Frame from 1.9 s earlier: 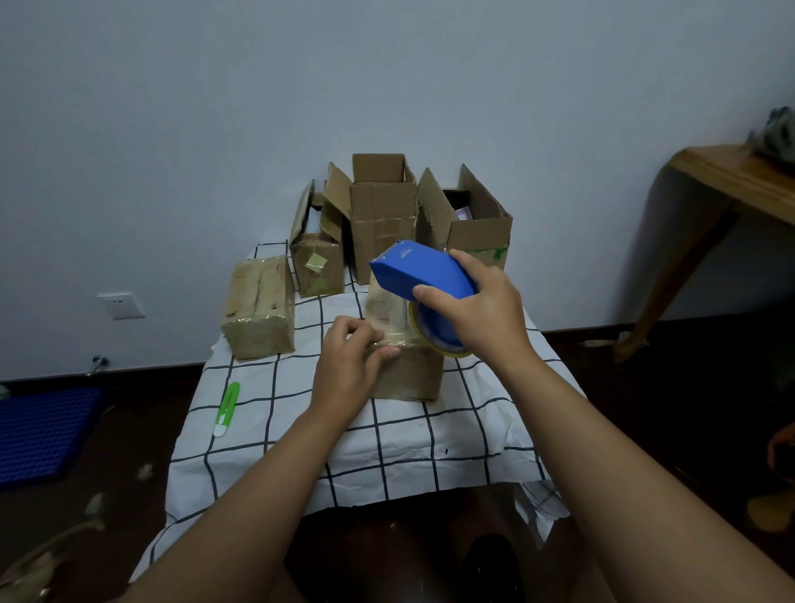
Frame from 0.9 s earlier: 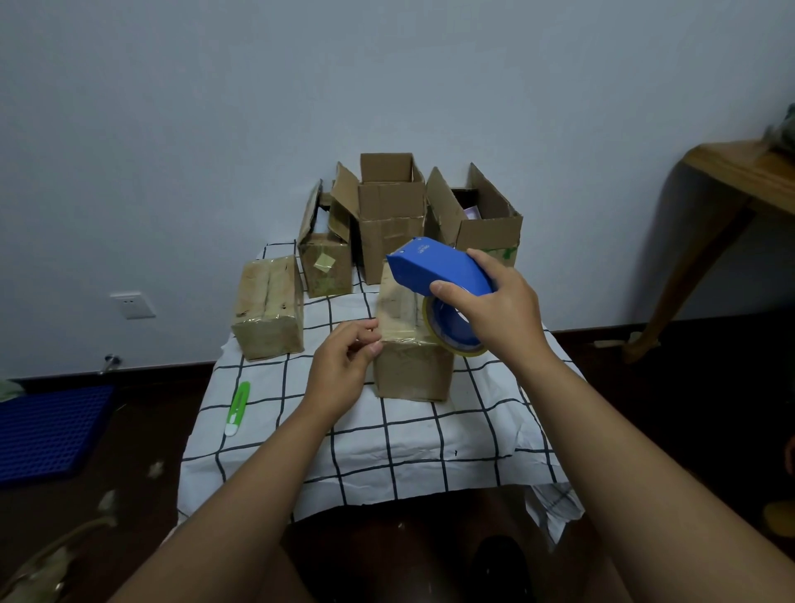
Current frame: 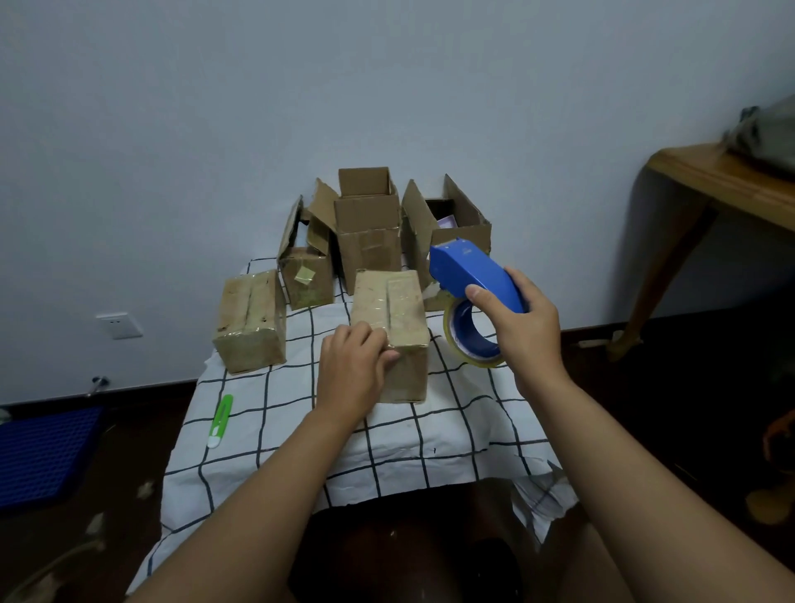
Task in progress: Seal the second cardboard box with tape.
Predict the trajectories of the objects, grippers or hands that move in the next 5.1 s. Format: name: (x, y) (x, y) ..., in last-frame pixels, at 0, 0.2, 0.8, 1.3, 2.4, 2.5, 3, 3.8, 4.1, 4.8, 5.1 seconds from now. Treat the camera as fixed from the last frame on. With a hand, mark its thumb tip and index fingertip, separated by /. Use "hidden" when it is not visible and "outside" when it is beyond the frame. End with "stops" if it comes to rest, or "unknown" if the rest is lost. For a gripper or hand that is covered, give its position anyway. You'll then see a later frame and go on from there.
blue tape dispenser with clear tape: (473, 293) (487, 302) (509, 305) (513, 306) (493, 304) (489, 307) (474, 327) (491, 336) (512, 333) (506, 310) (504, 310)
closed taped cardboard box with label: (389, 333) (392, 333) (394, 338) (380, 347) (401, 337) stops
left hand: (394, 353)/(378, 353) (411, 349)/(381, 350) (390, 360)/(389, 337) (450, 364)/(406, 345) (416, 298)/(438, 351) (420, 303)/(440, 342) (395, 315)/(399, 325) (352, 313)/(355, 327) (351, 317)/(350, 328) (360, 333)/(359, 345) (363, 330)/(358, 343)
right hand: (475, 287)/(496, 270) (487, 297)/(509, 278) (513, 299)/(537, 283) (517, 301)/(539, 283) (508, 317)/(509, 272) (509, 321)/(502, 273) (482, 344)/(480, 290) (496, 353)/(494, 298) (510, 348)/(505, 293) (505, 319)/(494, 269) (500, 319)/(489, 270)

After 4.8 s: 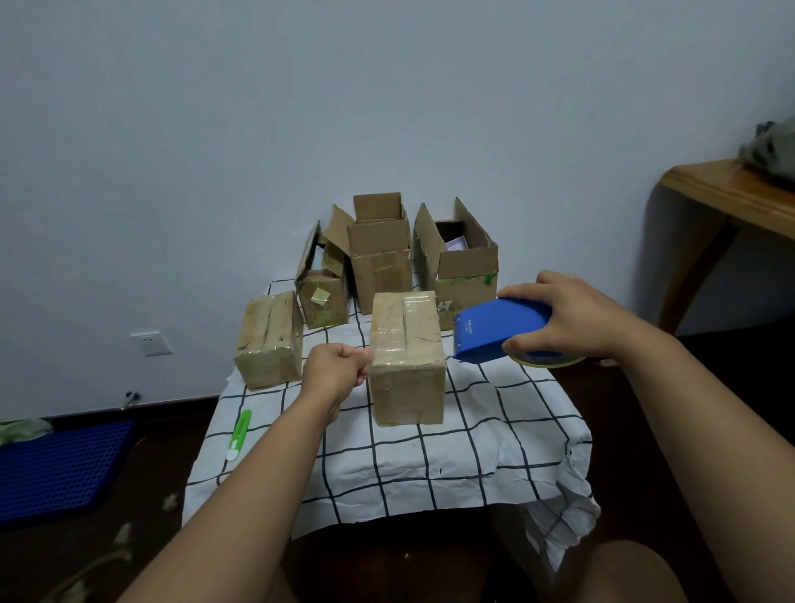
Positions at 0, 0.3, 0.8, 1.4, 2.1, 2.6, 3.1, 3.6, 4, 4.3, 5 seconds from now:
blue tape dispenser with clear tape: (507, 331) (505, 331) (505, 337) (507, 337) (505, 352) (487, 347) (483, 355) (497, 329) (503, 335) (488, 316) (485, 312)
left hand: (368, 352)/(366, 364) (372, 350)/(367, 362) (373, 353)/(366, 365) (373, 357)/(385, 350) (440, 383)/(438, 349) (436, 385)/(443, 348) (437, 388)/(443, 346) (430, 381)/(454, 349) (425, 400)/(446, 367) (445, 361)/(439, 361) (444, 362)/(432, 366)
right hand: (505, 340)/(495, 291) (501, 340)/(491, 292) (501, 346)/(490, 299) (501, 345)/(492, 300) (498, 359)/(486, 315) (481, 362)/(473, 329) (487, 375)/(485, 346) (487, 339)/(509, 300) (492, 336)/(520, 303) (480, 312)/(510, 285) (479, 306)/(511, 282)

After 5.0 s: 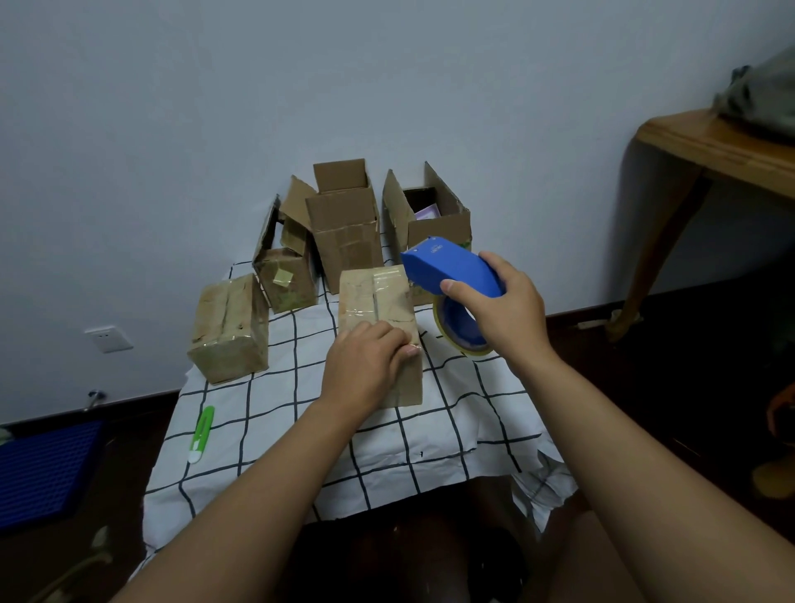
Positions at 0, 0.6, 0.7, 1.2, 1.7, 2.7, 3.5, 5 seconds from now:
blue tape dispenser with clear tape: (456, 285) (464, 288) (464, 289) (467, 287) (458, 268) (377, 275) stops
left hand: (415, 342)/(403, 346) (414, 349)/(416, 338) (412, 354)/(418, 342) (423, 343)/(417, 337) (392, 332)/(385, 320) (385, 354)/(366, 349) (344, 358)/(343, 345) (377, 374)/(333, 345)
right hand: (449, 279)/(483, 250) (456, 282)/(488, 254) (456, 283)/(489, 255) (459, 283)/(493, 254) (456, 267)/(482, 237) (379, 283)/(402, 251) stops

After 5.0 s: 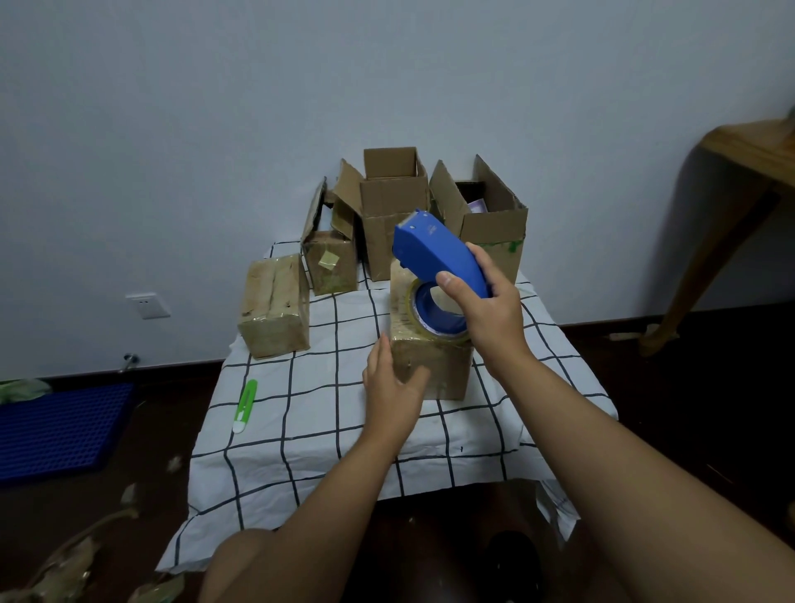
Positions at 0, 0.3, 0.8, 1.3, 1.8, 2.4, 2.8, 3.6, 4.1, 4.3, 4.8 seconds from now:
blue tape dispenser with clear tape: (441, 266) (507, 239) (549, 263) (563, 264) (556, 253) (551, 257) (547, 261) (523, 280) (532, 274) (532, 275) (541, 277)
closed taped cardboard box with label: (430, 338) (431, 325) (433, 324) (446, 333) (418, 340) (432, 347) (438, 342) stops
left hand: (429, 364)/(383, 332) (473, 358)/(453, 328) (476, 339)/(460, 339) (451, 340)/(442, 352) (415, 367)/(416, 323) (466, 394)/(452, 336) (442, 363)/(441, 335) (466, 362)/(435, 355) (472, 365)/(452, 334) (474, 362)/(457, 333) (470, 349)/(464, 335)
right hand: (443, 274)/(465, 244) (516, 239)/(539, 222) (559, 265)/(584, 244) (574, 264)/(598, 243) (572, 255)/(593, 234) (563, 260)/(585, 239) (560, 263)/(581, 242) (534, 277)/(557, 254) (540, 273)/(565, 251) (540, 275)/(566, 250) (550, 275)/(576, 253)

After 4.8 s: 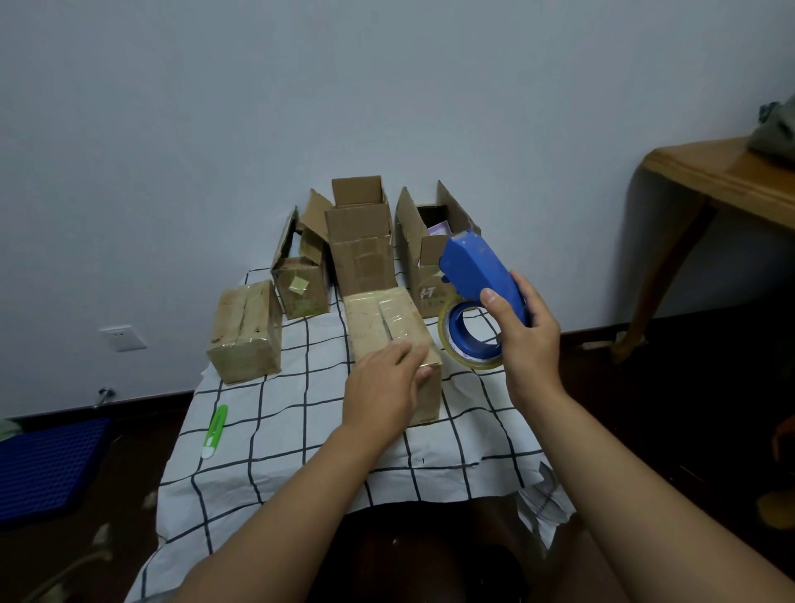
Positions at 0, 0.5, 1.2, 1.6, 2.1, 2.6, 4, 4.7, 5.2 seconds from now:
blue tape dispenser with clear tape: (481, 293) (475, 291) (463, 292) (460, 293) (460, 291) (466, 289) (463, 295) (439, 297) (435, 296)
left hand: (425, 364)/(421, 350) (388, 379)/(369, 358) (385, 380)/(375, 367) (389, 379)/(385, 363) (403, 363)/(386, 352) (381, 361)/(376, 349) (398, 371)/(363, 339) (392, 380)/(346, 349) (394, 374)/(346, 342)
right hand: (487, 291)/(511, 270) (486, 288)/(507, 268) (472, 290)/(492, 270) (471, 291)/(491, 270) (469, 289)/(491, 268) (474, 287)/(496, 266) (472, 296)/(492, 273) (445, 297)/(467, 273) (443, 295)/(465, 270)

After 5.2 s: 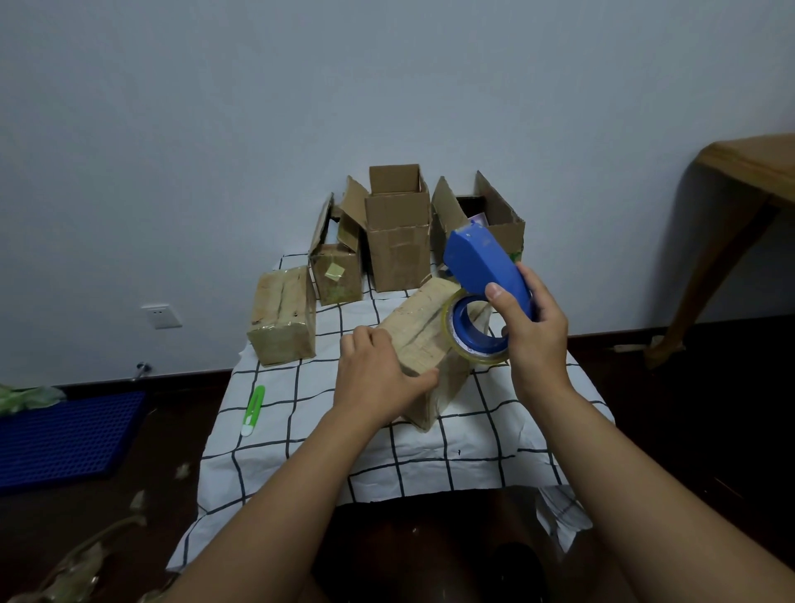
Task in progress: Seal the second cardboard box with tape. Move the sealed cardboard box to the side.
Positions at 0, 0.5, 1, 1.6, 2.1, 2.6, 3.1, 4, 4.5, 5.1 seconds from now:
blue tape dispenser with clear tape: (484, 287) (489, 291) (494, 293) (523, 297) (404, 212) (309, 119) (319, 114) (342, 114) (365, 148) (396, 210)
closed taped cardboard box with label: (424, 349) (424, 350) (423, 349) (424, 349) (272, 239) (255, 203) (280, 229) (293, 245) stops
narrow open cardboard box with yellow tape patch: (337, 259) (337, 259) (337, 259) (337, 259) (337, 259) (337, 259) (337, 259) (337, 259) (341, 249) (352, 270)
left hand: (437, 365)/(387, 331) (436, 365)/(384, 331) (435, 365)/(387, 336) (437, 373)/(400, 324) (280, 258)/(222, 223) (254, 193)/(210, 183) (290, 217)/(257, 205) (333, 215)/(317, 216) (358, 273)/(348, 241) (372, 292)/(361, 258)
right hand: (494, 287)/(517, 262) (497, 291)/(519, 267) (503, 293)/(526, 269) (534, 294)/(558, 267) (409, 209)/(433, 179) (309, 108)/(333, 99) (318, 104)/(341, 105) (344, 109)/(364, 107) (369, 142)/(389, 136) (399, 208)/(417, 191)

